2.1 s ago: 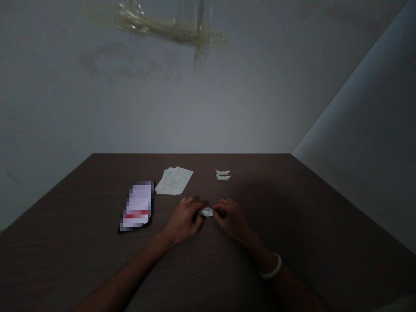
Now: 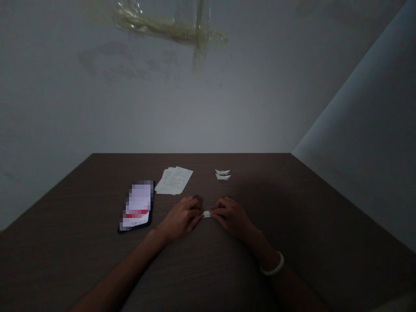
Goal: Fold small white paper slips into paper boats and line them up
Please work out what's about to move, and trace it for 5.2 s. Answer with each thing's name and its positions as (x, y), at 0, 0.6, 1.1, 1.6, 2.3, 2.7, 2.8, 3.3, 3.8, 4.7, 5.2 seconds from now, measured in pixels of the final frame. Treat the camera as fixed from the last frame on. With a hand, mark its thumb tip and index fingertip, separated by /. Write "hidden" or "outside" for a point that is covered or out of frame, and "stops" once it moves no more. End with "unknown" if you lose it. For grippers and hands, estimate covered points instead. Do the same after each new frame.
left hand: (203, 215)/(203, 218) (201, 215)/(203, 215) (201, 215)/(200, 214) (204, 216)/(205, 218) (204, 216)/(198, 225) (203, 217)/(199, 225) (203, 217)/(199, 225) (203, 216)/(203, 220) (203, 214)/(203, 218) (205, 214)/(198, 223) (202, 216)/(205, 220)

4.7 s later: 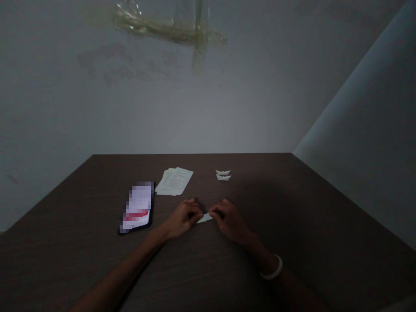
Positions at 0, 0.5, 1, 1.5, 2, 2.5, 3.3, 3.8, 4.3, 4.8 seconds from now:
left hand: (206, 214)/(199, 224) (203, 217)/(205, 221) (200, 223)/(210, 221) (205, 228)/(212, 223) (208, 227)/(214, 224) (211, 230)/(214, 224) (202, 217)/(209, 215) (202, 215)/(207, 216) stops
right hand: (211, 213)/(210, 216) (213, 213)/(212, 215) (213, 210)/(212, 212) (215, 208)/(215, 210) (216, 208)/(217, 210) (221, 208)/(220, 209) (216, 216)/(213, 217) (216, 216)/(210, 214) (216, 218)/(205, 212) (216, 217)/(209, 213)

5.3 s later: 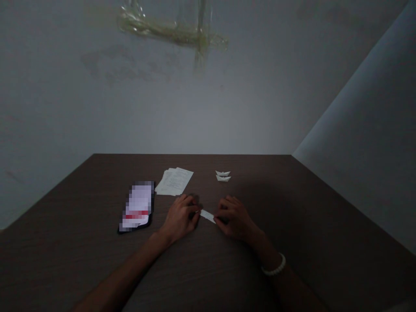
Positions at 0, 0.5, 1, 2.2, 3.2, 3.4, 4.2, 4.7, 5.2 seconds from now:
left hand: (199, 212)/(203, 212) (199, 217)/(203, 214) (197, 219)/(195, 221) (199, 214)/(197, 218) (198, 213)/(195, 219) (199, 213)/(195, 219) (197, 211)/(198, 213) stops
right hand: (216, 219)/(216, 219) (217, 220)/(207, 215) (216, 219)/(207, 214) (212, 216)/(208, 213) (212, 215)/(207, 213) (212, 214)/(209, 215) (214, 209)/(215, 213) (210, 212)/(209, 210) (213, 211)/(209, 207)

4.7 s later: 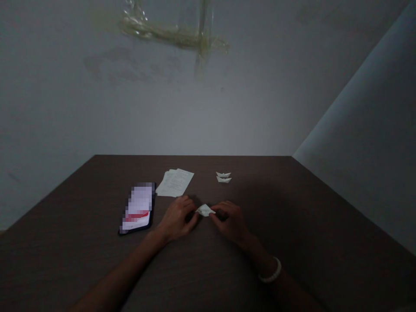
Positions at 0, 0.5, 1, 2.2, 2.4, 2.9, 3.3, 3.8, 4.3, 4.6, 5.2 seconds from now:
left hand: (198, 213)/(196, 215) (197, 213)/(197, 214) (198, 213)/(197, 215) (199, 214)/(194, 220) (199, 213)/(195, 219) (200, 212)/(195, 218) (199, 212)/(195, 217) (199, 211)/(194, 218) (196, 212)/(189, 220) (195, 212)/(187, 220) (199, 217)/(202, 214)
right hand: (211, 214)/(210, 212) (214, 213)/(209, 208) (213, 215)/(209, 209) (213, 212)/(212, 212) (214, 211)/(213, 215) (214, 211)/(214, 216) (213, 210)/(214, 215) (212, 209)/(214, 215) (213, 215)/(207, 209) (212, 217)/(207, 219) (208, 218)/(207, 221)

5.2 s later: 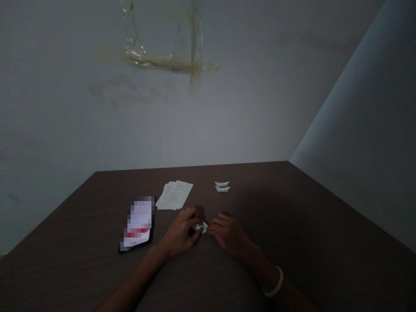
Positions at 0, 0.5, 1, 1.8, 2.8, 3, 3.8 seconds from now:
folded white paper boat: (202, 227) (203, 227) (202, 227) (206, 221) (220, 206) (222, 200) (223, 196)
left hand: (200, 229)/(203, 227) (199, 229)/(202, 231) (201, 233)/(205, 223) (198, 226)/(203, 221) (198, 222)/(203, 218) (198, 222)/(202, 220) (198, 223)/(203, 222)
right hand: (209, 230)/(208, 233) (209, 231)/(208, 234) (212, 227)/(209, 231) (216, 222)/(213, 224) (231, 205)/(227, 207) (232, 199)/(229, 200) (232, 195)/(228, 194)

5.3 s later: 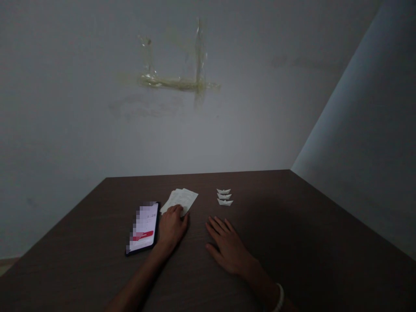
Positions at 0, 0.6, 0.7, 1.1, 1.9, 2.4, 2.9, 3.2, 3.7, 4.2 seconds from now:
flat white paper slip: (183, 202) (185, 203) (185, 203) (199, 212) (210, 226) (209, 229) (210, 229) (209, 229) (210, 231) (209, 233)
left hand: (186, 213)/(184, 210) (182, 214)/(183, 217) (182, 215)/(183, 218) (195, 227)/(196, 229) (197, 223)/(199, 218) (198, 225)/(199, 212) (201, 223)/(200, 226) (200, 222)/(199, 214) (208, 240)/(207, 212) (196, 219)/(196, 217)
right hand: (207, 246)/(204, 225) (209, 243)/(206, 225) (209, 240)/(206, 226) (219, 227)/(215, 213) (220, 224)/(217, 223) (219, 224)/(223, 224) (219, 222)/(220, 223) (220, 222)/(220, 224) (221, 223)/(220, 224) (220, 225)/(220, 227)

